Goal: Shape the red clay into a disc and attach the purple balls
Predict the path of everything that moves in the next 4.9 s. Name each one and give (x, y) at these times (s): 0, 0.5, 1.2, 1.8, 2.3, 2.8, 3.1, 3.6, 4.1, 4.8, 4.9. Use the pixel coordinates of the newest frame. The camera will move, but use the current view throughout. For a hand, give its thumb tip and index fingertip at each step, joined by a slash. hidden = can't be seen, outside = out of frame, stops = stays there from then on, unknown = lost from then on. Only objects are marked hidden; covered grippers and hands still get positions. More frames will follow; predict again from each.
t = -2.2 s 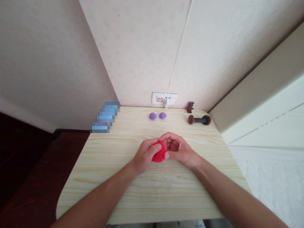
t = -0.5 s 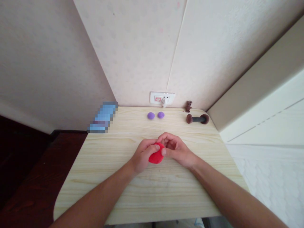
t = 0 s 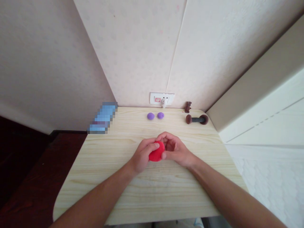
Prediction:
red clay: (157, 151) (156, 149) (157, 147) (159, 147) (159, 146) (160, 146) (159, 145) (160, 145) (159, 145) (160, 145) (162, 144)
left hand: (158, 143)/(160, 144) (157, 141)/(157, 139) (159, 139)/(161, 141) (159, 138)/(163, 143) (159, 138)/(162, 144) (160, 138)/(163, 142) (160, 138)/(163, 143) (161, 138)/(163, 144) (160, 137)/(163, 141) (162, 137)/(164, 143) (159, 136)/(162, 145)
right hand: (161, 159)/(158, 141) (157, 160)/(157, 140) (156, 163)/(156, 140) (156, 161)/(156, 138) (157, 157)/(155, 137) (155, 160)/(156, 137) (155, 159)/(156, 137) (156, 156)/(156, 138) (154, 160)/(155, 137) (154, 157)/(156, 138) (156, 154)/(158, 137)

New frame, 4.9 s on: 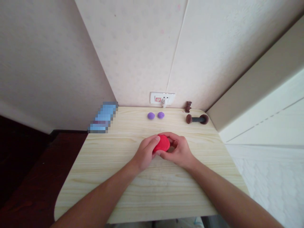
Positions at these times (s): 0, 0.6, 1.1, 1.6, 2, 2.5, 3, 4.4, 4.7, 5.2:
red clay: (162, 143) (165, 144) (164, 142) (163, 142) (163, 142) (164, 141) (158, 138) (156, 139) (155, 142) (157, 140)
left hand: (160, 136)/(162, 144) (163, 145)/(170, 139) (163, 144)/(168, 137) (165, 145)/(163, 140) (165, 146)/(164, 141) (164, 145)/(164, 141) (159, 140)/(160, 136) (160, 135)/(160, 133) stops
right hand: (157, 154)/(158, 137) (166, 143)/(158, 143) (168, 143)/(161, 131) (164, 145)/(163, 140) (165, 145)/(163, 140) (165, 145)/(164, 140) (163, 140)/(162, 143) (162, 141)/(161, 134) (163, 141)/(160, 139) (162, 139)/(162, 141)

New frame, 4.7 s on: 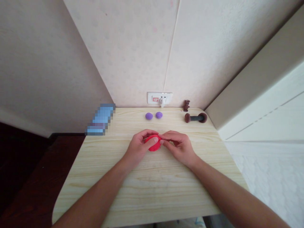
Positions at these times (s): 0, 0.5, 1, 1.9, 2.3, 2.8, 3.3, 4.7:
red clay: (153, 143) (155, 141) (156, 142) (157, 143) (158, 144) (154, 141) (156, 141) (162, 144)
left hand: (159, 138)/(158, 135) (159, 138)/(159, 136) (160, 138)/(159, 135) (158, 136)/(158, 134) (159, 138)/(160, 136) (156, 134)/(157, 132) (159, 137)/(156, 132) (162, 141)/(164, 139)
right hand: (161, 142)/(158, 140) (160, 140)/(160, 141) (161, 139)/(162, 140) (162, 140)/(160, 139) (163, 137)/(162, 142) (158, 146)/(155, 134) (155, 155)/(157, 133) (154, 161)/(157, 131)

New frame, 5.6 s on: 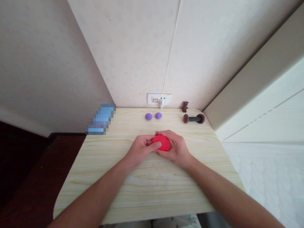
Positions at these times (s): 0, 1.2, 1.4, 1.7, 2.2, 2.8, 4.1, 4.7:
left hand: (164, 144)/(165, 142) (160, 140)/(163, 143) (162, 140)/(164, 142) (162, 141)/(163, 143) (161, 140)/(162, 140) (161, 143)/(162, 139) (161, 146)/(162, 140) (163, 146)/(158, 137)
right hand: (154, 152)/(155, 134) (153, 162)/(157, 139) (153, 162)/(155, 139) (152, 161)/(156, 139) (152, 160)/(153, 134) (153, 160)/(154, 132) (156, 156)/(154, 132) (154, 164)/(153, 134)

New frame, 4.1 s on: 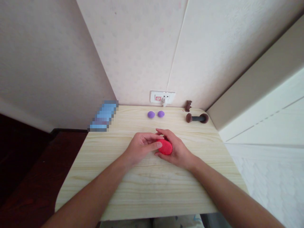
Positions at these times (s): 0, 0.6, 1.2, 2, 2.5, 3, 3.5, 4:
red clay: (164, 147) (165, 146) (166, 146) (165, 144) (166, 148) (165, 146) (161, 140) (161, 143)
left hand: (164, 145)/(165, 139) (166, 144)/(161, 135) (170, 149)/(168, 143) (170, 148)/(168, 145) (171, 152)/(168, 153) (168, 142)/(168, 146) (164, 143)/(167, 137) (166, 146)/(168, 142)
right hand: (158, 154)/(157, 130) (156, 162)/(156, 132) (156, 160)/(157, 135) (158, 154)/(160, 137) (159, 156)/(157, 141) (156, 155)/(157, 136) (162, 141)/(157, 132) (166, 142)/(158, 134)

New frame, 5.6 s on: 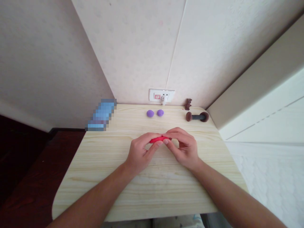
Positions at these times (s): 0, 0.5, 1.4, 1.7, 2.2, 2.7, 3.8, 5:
left hand: (161, 142)/(164, 137) (160, 142)/(163, 138) (160, 144)/(162, 142) (160, 144)/(162, 143) (160, 139)/(160, 137) (161, 140)/(161, 135) (159, 140)/(161, 135) (158, 135)/(158, 131)
right hand: (165, 141)/(162, 137) (164, 141)/(161, 138) (164, 142)/(162, 139) (163, 141)/(162, 140) (163, 142)/(162, 136) (165, 138)/(163, 134) (164, 140)/(162, 136) (161, 145)/(159, 131)

